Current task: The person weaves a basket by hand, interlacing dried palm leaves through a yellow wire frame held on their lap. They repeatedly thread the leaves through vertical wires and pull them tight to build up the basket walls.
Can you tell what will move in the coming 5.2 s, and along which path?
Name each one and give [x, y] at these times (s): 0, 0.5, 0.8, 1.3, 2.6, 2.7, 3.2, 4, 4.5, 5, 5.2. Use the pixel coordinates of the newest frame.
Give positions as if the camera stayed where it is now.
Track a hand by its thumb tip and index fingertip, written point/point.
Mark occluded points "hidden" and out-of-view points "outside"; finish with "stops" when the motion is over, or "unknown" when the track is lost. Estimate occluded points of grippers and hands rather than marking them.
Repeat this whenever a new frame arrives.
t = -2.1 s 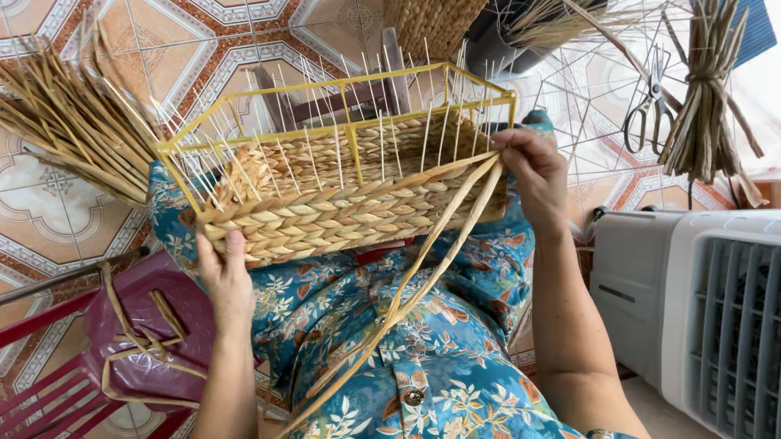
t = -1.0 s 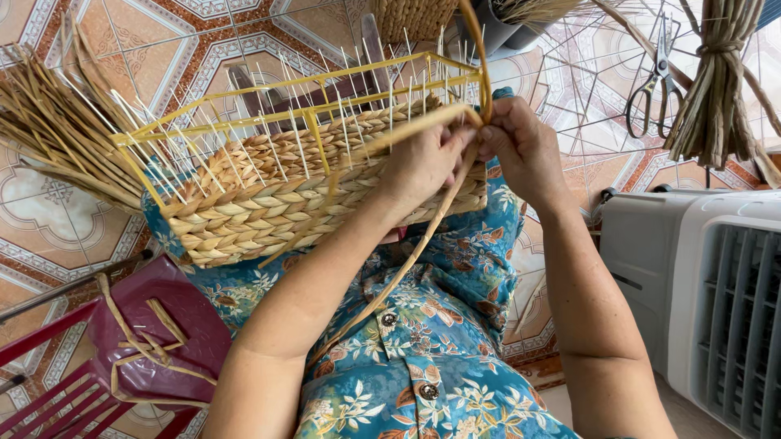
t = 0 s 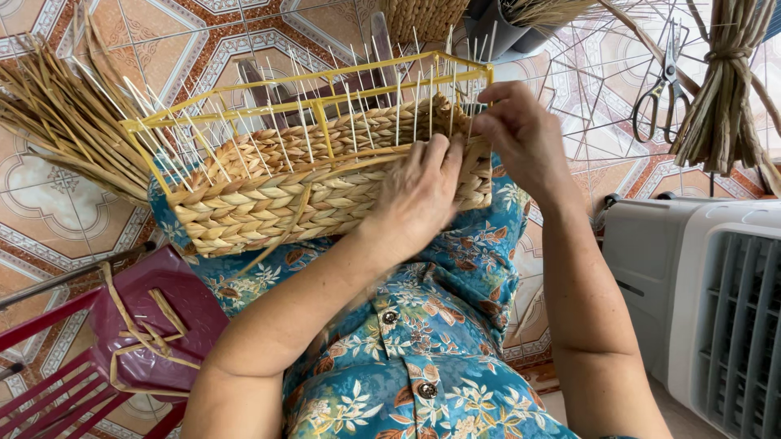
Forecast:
dried palm leaf strand: [307, 189] [297, 217] [278, 246] [425, 167] [313, 229] [287, 262] [388, 220] [385, 170] [392, 238] [388, 238] [412, 167]
dried palm leaf strand: [366, 293] [339, 69] [463, 52] [293, 113] [284, 117] [290, 132] [393, 216] [378, 137] [404, 134] [278, 177] [286, 178]
left hand: [447, 164]/[449, 138] [455, 137]/[438, 138] [455, 118]/[450, 126] [419, 167]/[402, 151] [409, 159]/[399, 131] [396, 169]/[381, 153] [346, 272]/[327, 272] [377, 149]/[364, 142] [419, 153]/[414, 151] [400, 187]/[366, 161] [395, 186]/[377, 158]
right hand: [483, 117]/[488, 108] [454, 131]/[459, 123] [465, 127]/[462, 121] [453, 129]/[458, 126] [436, 145]/[437, 138] [437, 143]/[436, 134] [432, 135]/[439, 127] [415, 147]/[416, 134] [427, 138]/[422, 132] [417, 135]/[423, 128] [421, 134]/[421, 126]

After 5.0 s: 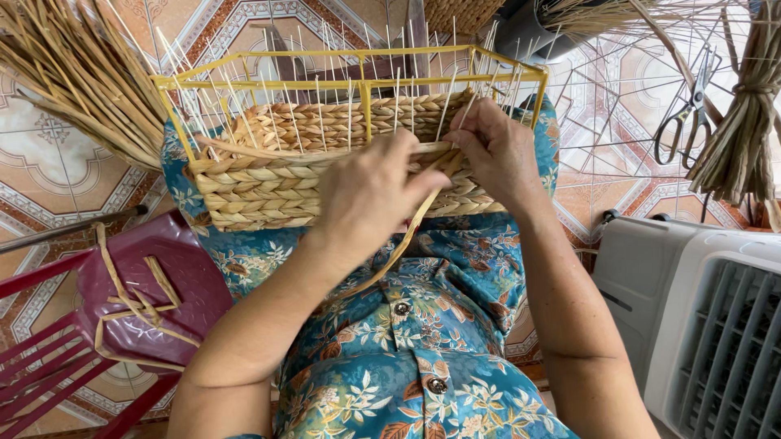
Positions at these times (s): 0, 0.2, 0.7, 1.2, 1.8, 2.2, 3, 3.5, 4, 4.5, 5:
dried palm leaf strand: [409, 232] [440, 163] [347, 141] [302, 238] [366, 204] [350, 205] [350, 205] [350, 205] [350, 205] [279, 237] hidden
dried palm leaf strand: [311, 156] [315, 158] [298, 158] [394, 128] [331, 169] [329, 166] [329, 166] [329, 166] [329, 166] [258, 167] [280, 175]
long bent dried palm leaf: [106, 320] [106, 320] [106, 320] [106, 320] [106, 320] [106, 320] [109, 305] [20, 322] [150, 297] [193, 72] [173, 68]
left hand: [434, 182]/[401, 151] [423, 180]/[410, 149] [433, 148]/[420, 154] [437, 177]/[433, 157] [271, 194]/[266, 172] outside [45, 299]/[48, 300] outside outside/[16, 260] [436, 161]/[434, 133] [429, 149]/[430, 130]
right hand: [456, 131]/[464, 125] [463, 131]/[464, 122] [448, 135]/[452, 129] [442, 143]/[437, 134] [464, 128]/[461, 106] [426, 245]/[419, 242] [554, 209]/[530, 202] [539, 181]/[529, 176] [541, 181]/[532, 170] [444, 122]/[447, 117] [455, 155]/[461, 152]

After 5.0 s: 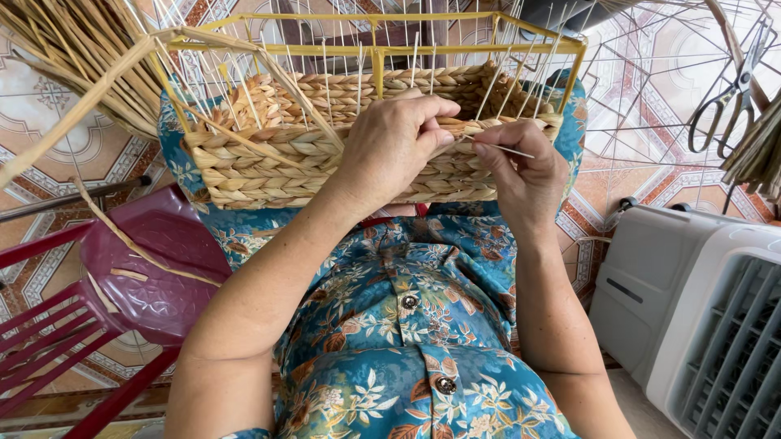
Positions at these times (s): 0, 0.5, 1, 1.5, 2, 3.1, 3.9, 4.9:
dried palm leaf strand: [287, 159] [295, 162] [282, 158] [281, 153] [400, 131] [379, 156] [262, 207] [388, 175]
long bent dried palm leaf: [171, 34] [169, 36] [167, 34] [169, 34] [169, 43] [215, 131] [258, 179] [373, 35]
left hand: [450, 137]/[452, 116] [449, 133]/[440, 128] [451, 139]/[438, 129] [447, 159]/[441, 117] [387, 137]/[383, 129] [339, 195]/[315, 203] [424, 204]/[434, 137] [413, 97]/[410, 107]
right hand: [478, 145]/[485, 142] [460, 134]/[473, 135] [474, 151]/[484, 147] [465, 101]/[476, 103] [438, 137]/[438, 120] [438, 116]/[443, 111] [442, 117]/[439, 92] [438, 112]/[438, 103]

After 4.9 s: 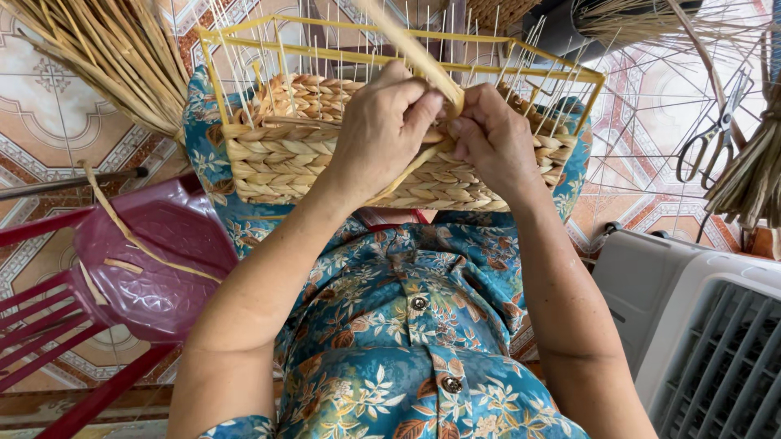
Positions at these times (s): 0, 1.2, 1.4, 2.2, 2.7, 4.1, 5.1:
woven basket with yellow wire frame: [400, 122] [403, 124] [404, 122] [403, 120] [404, 123] [425, 121] [429, 130]
dried palm leaf strand: [403, 177] [282, 153] [245, 152] [420, 56] [480, 48] [325, 134] [329, 150]
long bent dried palm leaf: [403, 43] [232, 106] [225, 96] [294, 198] [354, 265] [375, 254] [369, 198]
left hand: [437, 103]/[432, 113] [382, 163]/[376, 143] [378, 148]/[366, 146] [407, 175]/[400, 168] [406, 110]/[417, 95] [239, 157]/[225, 127] [325, 237]/[340, 206]
right hand: [456, 120]/[457, 112] [465, 137]/[456, 123] [428, 149]/[422, 125] [434, 118]/[444, 104] [420, 123]/[422, 125] [591, 144]/[586, 126] [463, 136]/[458, 103]

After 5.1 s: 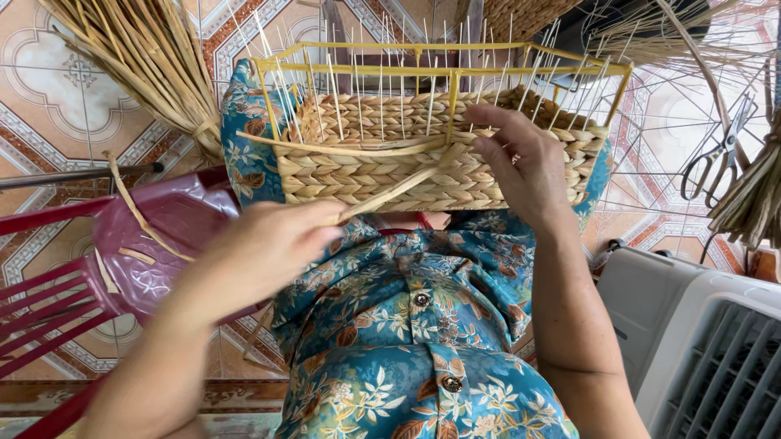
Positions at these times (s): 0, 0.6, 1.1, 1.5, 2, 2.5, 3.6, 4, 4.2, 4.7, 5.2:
dried palm leaf strand: [342, 150] [296, 128] [362, 157] [409, 177] [385, 81] [424, 79] hidden hidden hidden hidden hidden
long bent dried palm leaf: [378, 199] [335, 61] [285, 152] [286, 134] [248, 159] [273, 198] [234, 136] [307, 67] [319, 37] [291, 93] [282, 56]
left hand: [336, 233]/[351, 204] [418, 128]/[406, 138] [426, 152]/[432, 142] [402, 161]/[378, 140] [404, 146]/[387, 126] [424, 141]/[417, 143] [372, 137]/[356, 125] [370, 124]/[365, 122] [378, 129]/[376, 117] [380, 156]/[366, 156] [372, 129]/[365, 117]
right hand: [472, 141]/[469, 109] [436, 130]/[440, 122] [438, 128]/[434, 126] [436, 120]/[442, 112] [413, 127]/[415, 116] [424, 121]/[420, 110] [390, 147]/[388, 122] [404, 133]/[408, 124] [410, 129]/[406, 118] [394, 131]/[390, 118] [413, 121]/[405, 118]

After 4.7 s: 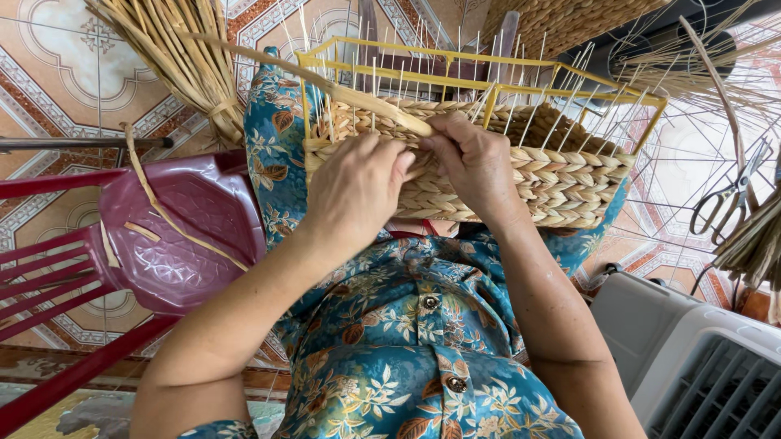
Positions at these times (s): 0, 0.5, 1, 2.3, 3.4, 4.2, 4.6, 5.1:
woven basket with yellow wire frame: [476, 140] [476, 137] [475, 137] [477, 142] [454, 136] [464, 126] [486, 129] [487, 136]
long bent dried palm leaf: [330, 88] [326, 50] [340, 59] [392, 144] [395, 140] [333, 197] [276, 202] [284, 187]
wavy dried palm leaf: [159, 210] [159, 210] [159, 210] [159, 210] [159, 210] [200, 221] [398, 140] [411, 133]
left hand: [414, 161]/[399, 160] [410, 134]/[404, 121] [432, 151]/[431, 142] [394, 154]/[385, 145] [379, 146]/[366, 138] [79, 99]/[83, 101] [385, 136]/[373, 132] [409, 145]/[402, 132]
right hand: [429, 138]/[427, 125] [450, 131]/[442, 127] [444, 125]/[434, 119] [413, 148]/[415, 131] [413, 120]/[417, 117] [488, 139]/[478, 129] [431, 122]/[437, 115] [434, 160]/[440, 154]

